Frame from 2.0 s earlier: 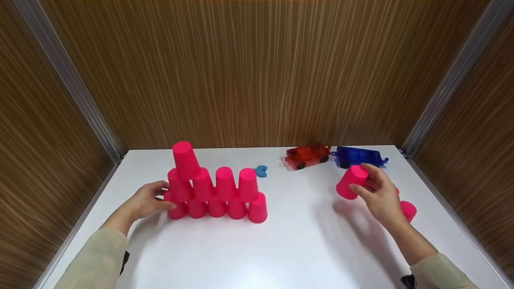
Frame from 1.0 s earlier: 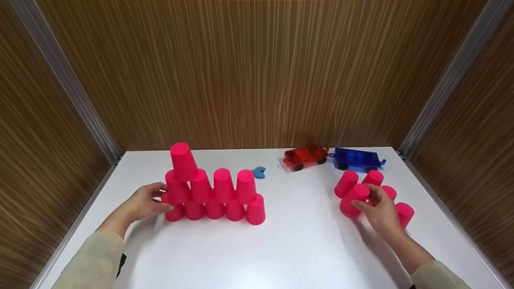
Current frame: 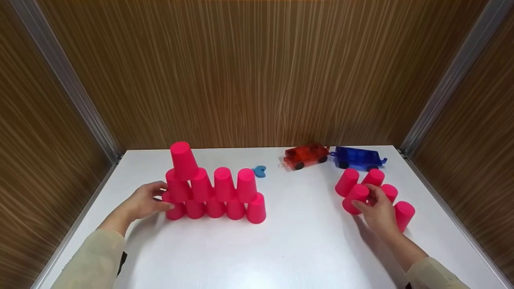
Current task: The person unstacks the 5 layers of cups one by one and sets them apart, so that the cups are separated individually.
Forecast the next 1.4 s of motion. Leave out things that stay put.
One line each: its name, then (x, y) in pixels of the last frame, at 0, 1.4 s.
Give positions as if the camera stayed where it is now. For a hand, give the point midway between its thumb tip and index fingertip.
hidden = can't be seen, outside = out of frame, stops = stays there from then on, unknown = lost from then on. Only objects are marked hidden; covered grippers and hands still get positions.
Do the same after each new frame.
right hand: (362, 189) (352, 159)

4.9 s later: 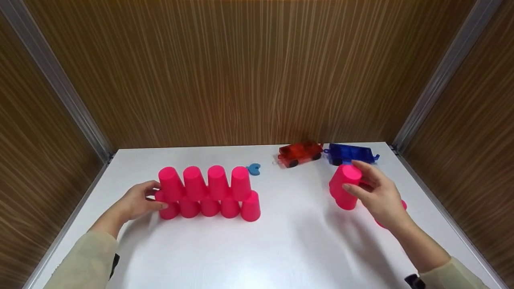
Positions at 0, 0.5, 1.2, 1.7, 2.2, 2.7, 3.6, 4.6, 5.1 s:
pink plastic cup: (345, 182) (361, 204) (361, 212) stops
right hand: (352, 171) (367, 192) (366, 201) (364, 202) (365, 202) (366, 200) (332, 162) (244, 170) (240, 172)

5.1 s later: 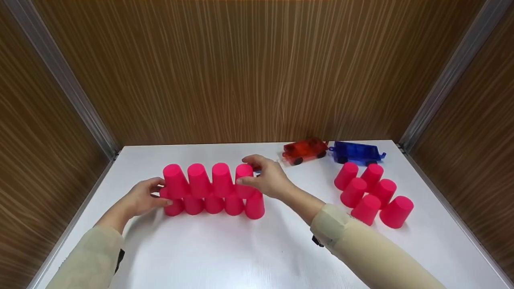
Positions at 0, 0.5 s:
pink plastic cup: (245, 181) (254, 172)
right hand: (244, 170) (256, 162)

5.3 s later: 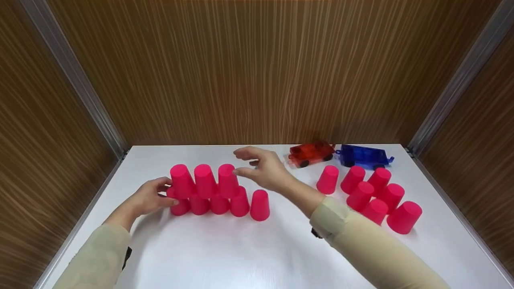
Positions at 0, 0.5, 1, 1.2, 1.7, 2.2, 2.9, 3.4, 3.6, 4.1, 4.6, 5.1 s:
pink plastic cup: (228, 181) (228, 181) (227, 181) (233, 176) (283, 168) (315, 182) (328, 195) stops
right hand: (238, 161) (230, 170) (228, 170) (236, 165) (288, 158) (322, 171) (334, 181) (338, 183) (339, 182) (340, 183) (340, 182) (344, 172)

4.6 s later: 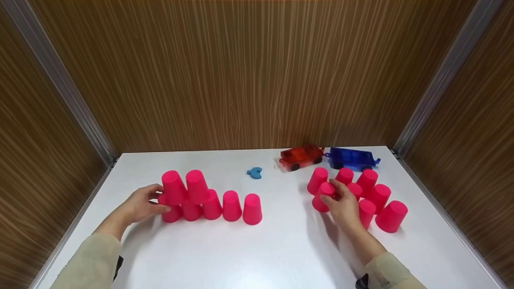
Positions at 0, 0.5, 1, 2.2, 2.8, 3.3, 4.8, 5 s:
pink plastic cup: (197, 187) (197, 187) (197, 187) (197, 187) (201, 183) (239, 180) (329, 211) (331, 213)
right hand: (330, 184) (333, 174) (300, 154) (198, 175) (203, 173) (243, 169) (334, 199) (336, 200)

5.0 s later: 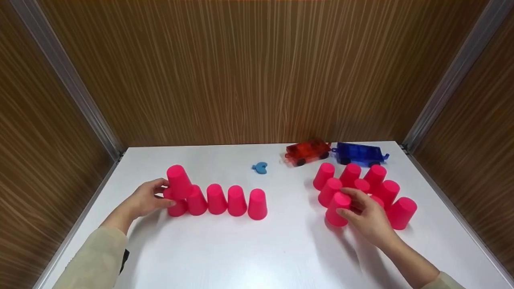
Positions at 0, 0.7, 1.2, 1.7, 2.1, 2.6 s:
right hand: (343, 196) (344, 200) (343, 201) (344, 201) (350, 192) (317, 167)

